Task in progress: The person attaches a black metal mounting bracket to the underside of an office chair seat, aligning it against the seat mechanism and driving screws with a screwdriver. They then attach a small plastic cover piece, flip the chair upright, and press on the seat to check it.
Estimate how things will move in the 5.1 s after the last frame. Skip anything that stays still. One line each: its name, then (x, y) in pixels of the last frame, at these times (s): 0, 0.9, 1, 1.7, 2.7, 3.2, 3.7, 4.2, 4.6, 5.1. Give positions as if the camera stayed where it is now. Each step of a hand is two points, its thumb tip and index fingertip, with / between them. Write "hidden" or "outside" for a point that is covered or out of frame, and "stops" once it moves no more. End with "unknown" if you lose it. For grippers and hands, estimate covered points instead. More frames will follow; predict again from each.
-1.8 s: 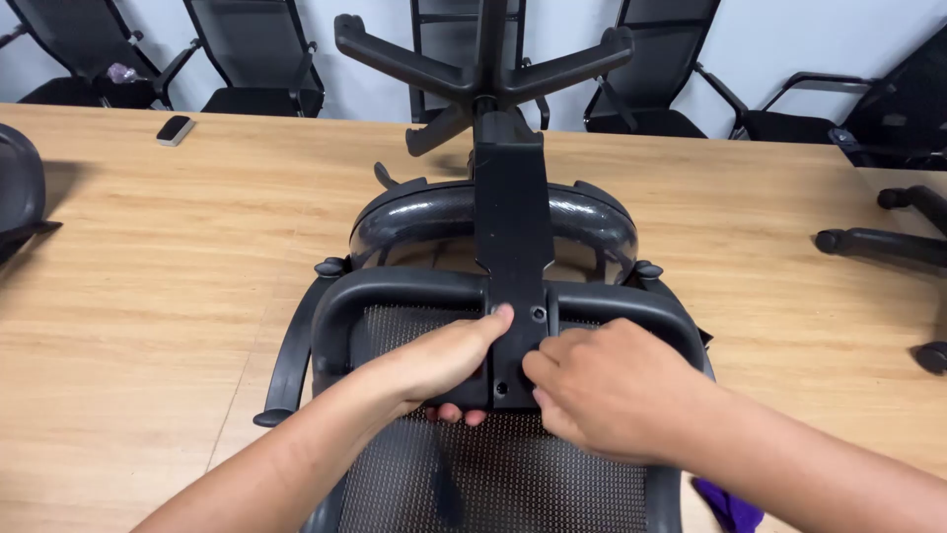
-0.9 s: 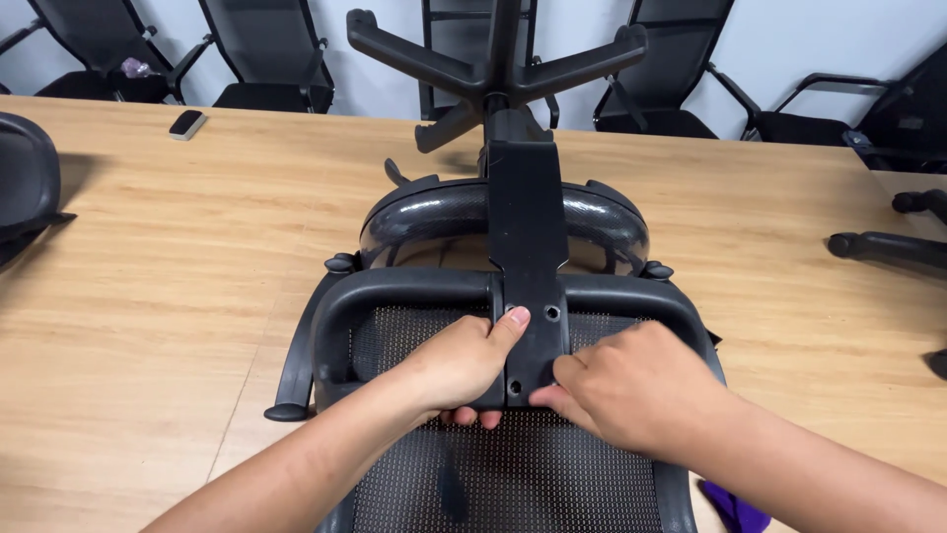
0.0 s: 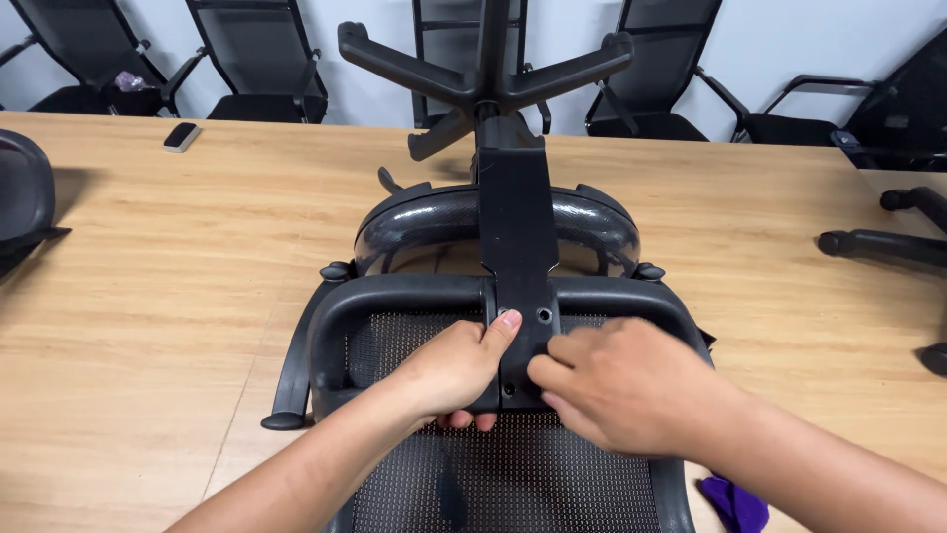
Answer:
black mesh chair backrest: (503, 438) (513, 459) (508, 464) (499, 479) (506, 471) (517, 458) (511, 464) (512, 451) (507, 449) (508, 444)
left hand: (514, 311)/(507, 385) (515, 311)/(513, 382) (512, 314)/(508, 389) (508, 314)/(505, 381) (504, 305)/(506, 353) (518, 326)/(521, 342) (518, 329)/(516, 344) (507, 319)/(509, 343) (516, 321)/(516, 345) (514, 328)/(520, 345)
right hand: (549, 404)/(568, 383) (532, 387)/(578, 388) (534, 392)/(578, 382) (532, 397)/(569, 411) (543, 397)/(559, 414) (541, 385)/(564, 412) (533, 414)/(553, 399) (538, 408)/(566, 408) (540, 409)/(563, 416) (532, 317)/(521, 338)

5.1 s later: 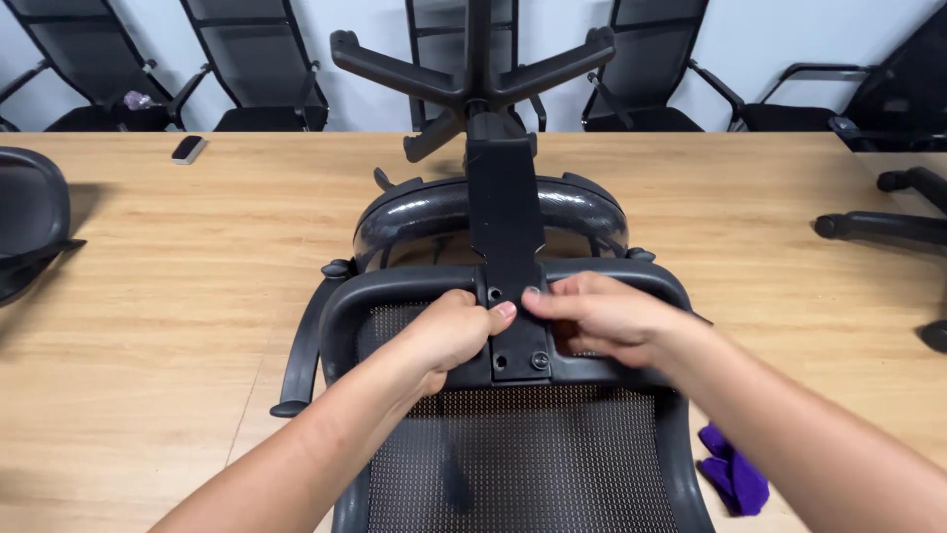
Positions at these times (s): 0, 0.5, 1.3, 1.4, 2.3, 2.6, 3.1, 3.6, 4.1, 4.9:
black mesh chair backrest: (511, 415) (511, 411) (519, 410) (523, 410) (537, 409) (525, 408) (504, 400) (484, 329) (485, 316) (498, 411)
black metal mounting bracket: (507, 255) (507, 251) (503, 243) (506, 244) (511, 246) (514, 250) (510, 256) (501, 239) (501, 232) (499, 246)
small dark screw: hidden hidden outside outside hidden hidden (523, 287) (507, 303) hidden hidden
left hand: (512, 306)/(519, 323) (512, 299)/(521, 312) (509, 285)/(513, 309) (513, 286)/(518, 309) (519, 298)/(524, 307) (526, 297)/(533, 306) (520, 307)/(525, 302) (509, 323)/(510, 306) (506, 318)/(492, 310) (504, 329)/(510, 325)
right hand: (528, 295)/(519, 316) (522, 299)/(514, 306) (525, 301)/(531, 313) (527, 301)/(530, 312) outside (758, 468)/(752, 475) (542, 281)/(529, 271) (513, 281)/(501, 268) (497, 290)/(479, 268) (470, 317)/(505, 304)

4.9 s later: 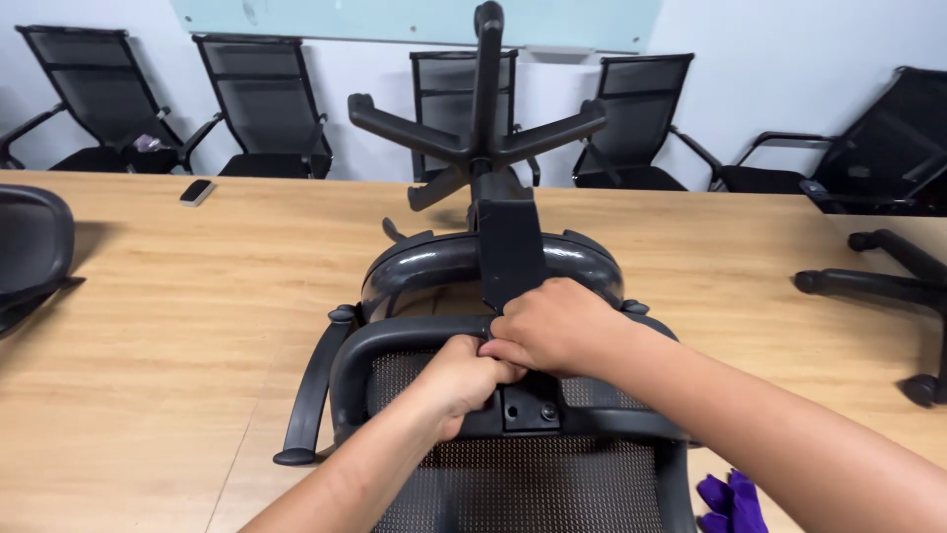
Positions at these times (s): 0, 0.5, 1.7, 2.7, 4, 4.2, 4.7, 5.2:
black office chair seat with star base: (491, 255) (491, 255) (491, 255) (491, 255) (532, 243) (529, 243) (527, 244) (551, 240)
black mesh chair backrest: (515, 447) (515, 449) (516, 444) (513, 449) (542, 443) (532, 448) (525, 462) (553, 440)
black metal mounting bracket: (515, 289) (513, 276) (509, 271) (510, 293) (538, 294) (536, 298) (538, 299) (530, 279)
left hand: (520, 367)/(524, 363) (521, 369)/(523, 365) (520, 367)/(521, 353) (519, 369)/(519, 359) (528, 347)/(530, 348) (530, 352)/(533, 350) (540, 347)/(542, 355) (525, 320)/(513, 333)
right hand: (491, 355)/(522, 344) (501, 357)/(510, 334) (490, 338)/(509, 329) (487, 344)/(537, 338) (634, 338)/(639, 306) (632, 345)/(633, 315) (648, 346)/(659, 321) (661, 318)/(665, 287)

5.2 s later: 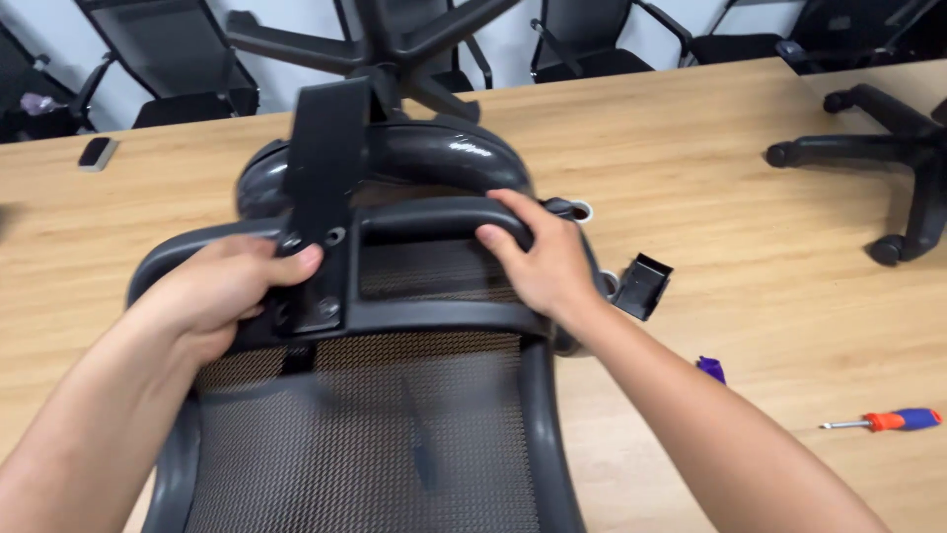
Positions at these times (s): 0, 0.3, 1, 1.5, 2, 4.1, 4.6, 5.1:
black office chair seat with star base: (385, 154) (421, 133) (352, 120) (195, 171) (104, 192) stops
black mesh chair backrest: (355, 388) (377, 364) (357, 368) (317, 424) (315, 436) (327, 410) (316, 422) (314, 421)
black metal mounting bracket: (321, 204) (321, 210) (324, 215) (297, 224) (289, 229) (300, 229) (289, 234) (286, 234)
blue and white screwdriver: hidden hidden hidden hidden hidden hidden (628, 167) (243, 228)
left hand: (316, 255)/(316, 271) (312, 268)/(315, 287) (323, 272)/(335, 277) (296, 276)/(322, 284) (295, 276)/(315, 290) (312, 289)/(327, 289) (318, 311)/(335, 301) (317, 317)/(331, 303)
right hand: (481, 230)/(493, 192) (485, 232)/(497, 196) (464, 237)/(483, 202) (321, 326)/(340, 327) (310, 308)/(323, 327) unknown

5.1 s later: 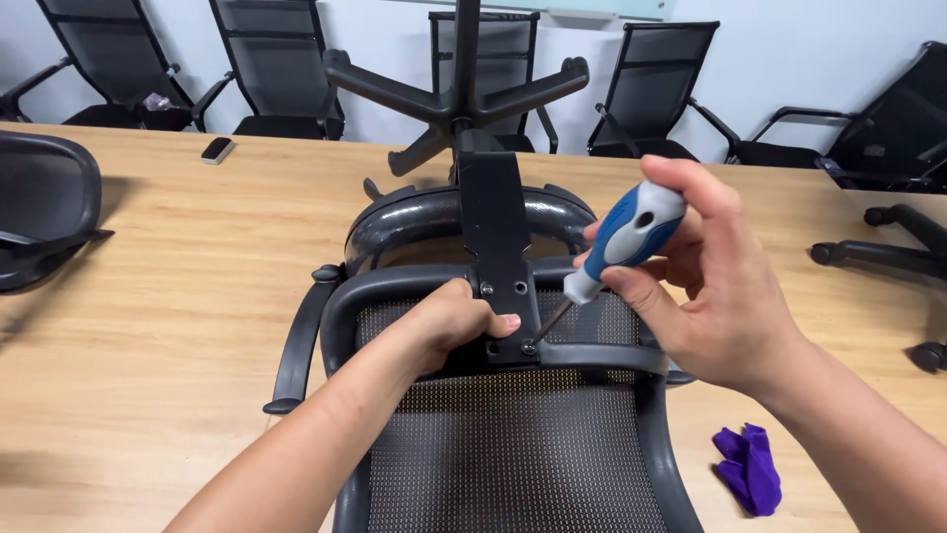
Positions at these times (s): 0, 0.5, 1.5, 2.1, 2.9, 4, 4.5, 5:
black mesh chair backrest: (500, 409) (500, 410) (501, 409) (500, 408) (498, 406) (493, 377) (495, 384) (493, 393)
black metal mounting bracket: (497, 255) (495, 256) (494, 257) (492, 255) (493, 254) (482, 228) (485, 251) (484, 253)
blue and white screwdriver: (614, 252) (577, 270) (564, 251) (571, 261) (553, 289) hidden (542, 241) (540, 271)
left hand: (517, 323)/(516, 315) (514, 323)/(521, 316) (514, 320)/(518, 312) (512, 318)/(521, 308) (511, 317)/(510, 313) (502, 309)/(504, 306) stops
right hand: (612, 277)/(647, 169) (589, 300)/(583, 201) (565, 259)/(572, 179) (568, 252)/(555, 207) (541, 294)/(540, 241) (546, 310)/(509, 277) (523, 267)/(548, 217) (556, 300)/(526, 247)

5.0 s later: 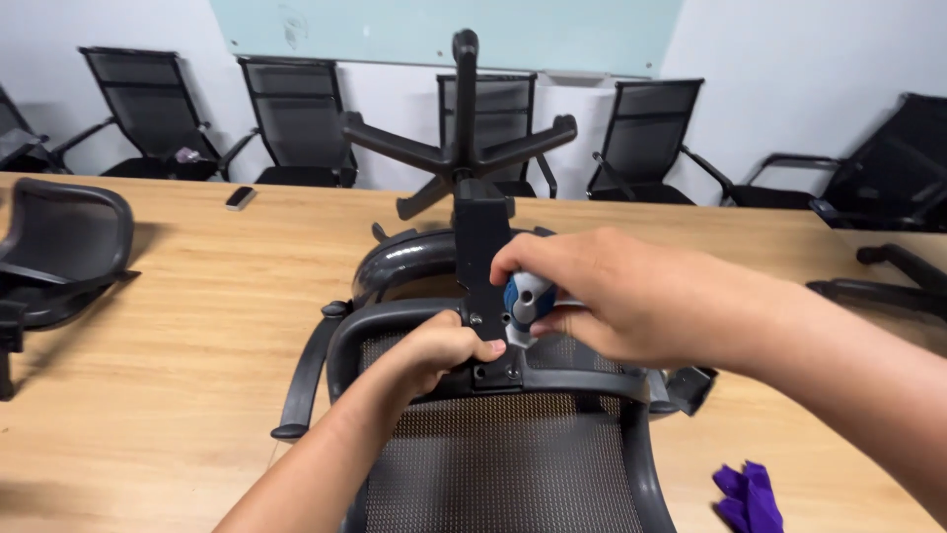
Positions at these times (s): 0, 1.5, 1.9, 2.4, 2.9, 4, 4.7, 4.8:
black metal mounting bracket: (484, 290) (496, 292) (506, 294) (490, 286) (489, 284) (492, 289) (500, 302) (500, 305)
blue and white screwdriver: (525, 308) (517, 239) (495, 230) (495, 232) (506, 222) (489, 215) (481, 228) (482, 220)
left hand: (501, 348)/(503, 344) (472, 323)/(479, 335) (487, 324)/(491, 336) (495, 330)/(486, 336) (485, 327)/(481, 333) (487, 329)/(490, 334) (493, 333)/(492, 339) (493, 333)/(494, 339)
right hand: (539, 334)/(513, 286) (519, 248)/(504, 195) (472, 224)/(518, 170) (482, 212)/(507, 171) (491, 217)/(513, 165) (471, 226)/(474, 157) (465, 253)/(455, 181) (459, 245)/(467, 171)

